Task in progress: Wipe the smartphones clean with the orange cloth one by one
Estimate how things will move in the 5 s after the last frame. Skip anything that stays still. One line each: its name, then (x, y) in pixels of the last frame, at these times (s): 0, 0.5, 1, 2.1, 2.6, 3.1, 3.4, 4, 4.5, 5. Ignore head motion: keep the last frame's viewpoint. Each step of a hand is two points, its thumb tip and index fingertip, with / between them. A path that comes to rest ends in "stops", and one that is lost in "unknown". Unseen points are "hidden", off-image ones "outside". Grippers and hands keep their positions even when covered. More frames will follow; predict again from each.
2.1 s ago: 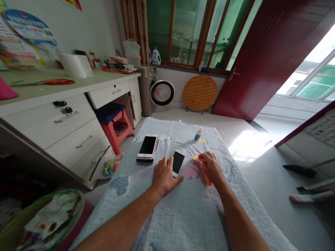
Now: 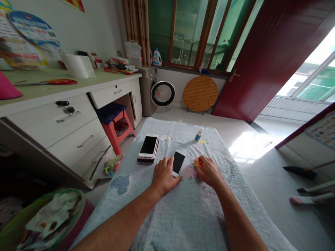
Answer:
orange cloth: (198, 164) (198, 165) (195, 165) (187, 166) (188, 166) (189, 166) (189, 166) (184, 152) (186, 152) (187, 161)
white smartphone with black screen: (177, 163) (177, 163) (177, 163) (182, 164) stops
left hand: (180, 177)/(174, 157) (180, 177)/(174, 158) (180, 177)/(174, 157) (180, 176)/(180, 162) stops
right hand: (198, 166)/(198, 163) (196, 169)/(198, 160) (194, 164)/(194, 166) (187, 163)/(186, 165) (188, 168)/(185, 169) (191, 169)/(185, 154) (191, 168)/(187, 165) (184, 151)/(184, 153) (186, 153)/(185, 153) (187, 162)/(187, 162)

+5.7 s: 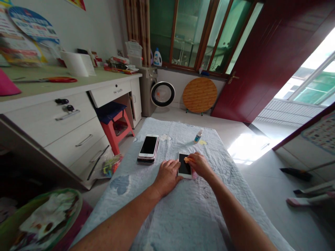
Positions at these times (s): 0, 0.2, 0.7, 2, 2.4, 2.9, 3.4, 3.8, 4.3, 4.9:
orange cloth: (188, 160) (186, 153) (181, 152) (190, 153) (192, 158) (194, 173) (188, 175) (188, 161) (180, 153) (182, 153)
right hand: (189, 161)/(187, 161) (186, 154)/(185, 155) (183, 152)/(181, 153) (190, 152)/(189, 155) (191, 158)/(191, 163) (193, 172)/(193, 178) (191, 175)/(188, 177) (190, 162)/(188, 163) (181, 152)/(180, 154) (182, 150)/(180, 152)

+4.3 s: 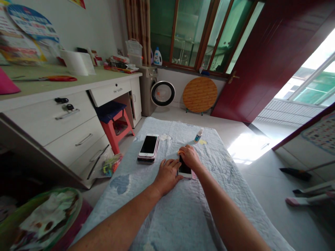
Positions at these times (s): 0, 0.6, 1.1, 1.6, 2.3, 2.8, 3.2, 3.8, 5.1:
orange cloth: (181, 153) (182, 152) (193, 154) (195, 177) (185, 166) (182, 151) (182, 166) (184, 160) (177, 151)
left hand: (184, 176)/(183, 164) (183, 175)/(183, 164) (185, 176)/(183, 164) (184, 175)/(183, 164) (184, 176)/(183, 164) (184, 175)/(183, 164) (183, 176)/(180, 157) (184, 177)/(183, 163) (184, 178)/(183, 167)
right hand: (181, 152)/(180, 153) (182, 149)/(180, 152) (193, 155)/(191, 159) (194, 176)/(194, 180) (186, 166)/(184, 169) (182, 150)/(180, 152) (181, 164)/(179, 167) (185, 159)/(183, 163) (179, 152)/(177, 153)

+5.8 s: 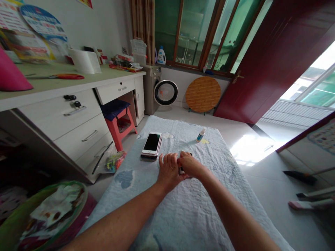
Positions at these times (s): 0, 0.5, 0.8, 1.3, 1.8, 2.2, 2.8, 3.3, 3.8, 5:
orange cloth: (182, 155) (184, 160) (185, 163) (185, 163) (184, 149) (180, 148) (195, 151) (198, 169) (194, 172) (186, 174)
left hand: (186, 173)/(179, 155) (187, 174)/(182, 162) (187, 173)/(184, 160) (185, 174)/(185, 170) (185, 174)/(186, 171) (186, 175)/(186, 172) (188, 175)/(186, 173) (188, 175)/(186, 172) (182, 176)/(189, 164) (182, 171)/(188, 171)
right hand: (180, 169)/(179, 169) (183, 169)/(180, 173) (186, 159)/(183, 161) (186, 163)/(183, 165) (185, 148)/(183, 150) (182, 147)/(180, 149) (195, 151)/(193, 153) (197, 170)/(196, 172) (194, 171)/(191, 174) (186, 176)/(184, 178)

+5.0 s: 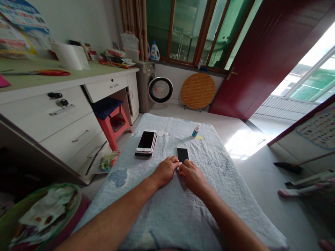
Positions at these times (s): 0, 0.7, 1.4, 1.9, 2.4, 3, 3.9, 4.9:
orange cloth: (182, 169) (191, 167) (184, 146) (182, 161) (177, 144) (190, 147) (192, 166) (184, 146)
left hand: (178, 167)/(183, 167) (181, 172)/(183, 166) (181, 170)/(183, 168) (181, 170)/(180, 169) (183, 170)/(182, 168) stops
right hand: (181, 172)/(180, 174) (191, 169)/(189, 170) (184, 145)/(182, 147) (182, 161)/(178, 163) (177, 143)/(176, 145) (190, 147)/(189, 150) (191, 168)/(190, 170) (185, 145)/(183, 146)

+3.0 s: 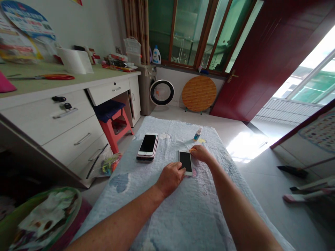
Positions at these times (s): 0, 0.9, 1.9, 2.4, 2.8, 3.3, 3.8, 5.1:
orange cloth: (192, 151) (195, 171) (186, 150) (184, 164) (190, 155) (179, 148) (193, 152) (187, 174)
left hand: (186, 175)/(185, 174) (185, 175)/(186, 168) (187, 175)/(183, 175) (185, 175)/(183, 173) (185, 176)/(181, 176) (184, 174)/(185, 173) (186, 174)/(185, 175) (180, 172)/(186, 171)
right hand: (192, 151)/(191, 154) (194, 172)/(192, 175) (187, 149)/(185, 150) (184, 163)/(181, 166) (189, 155)/(188, 156) (180, 147)/(178, 149) (193, 153)/(191, 156) (186, 176)/(185, 178)

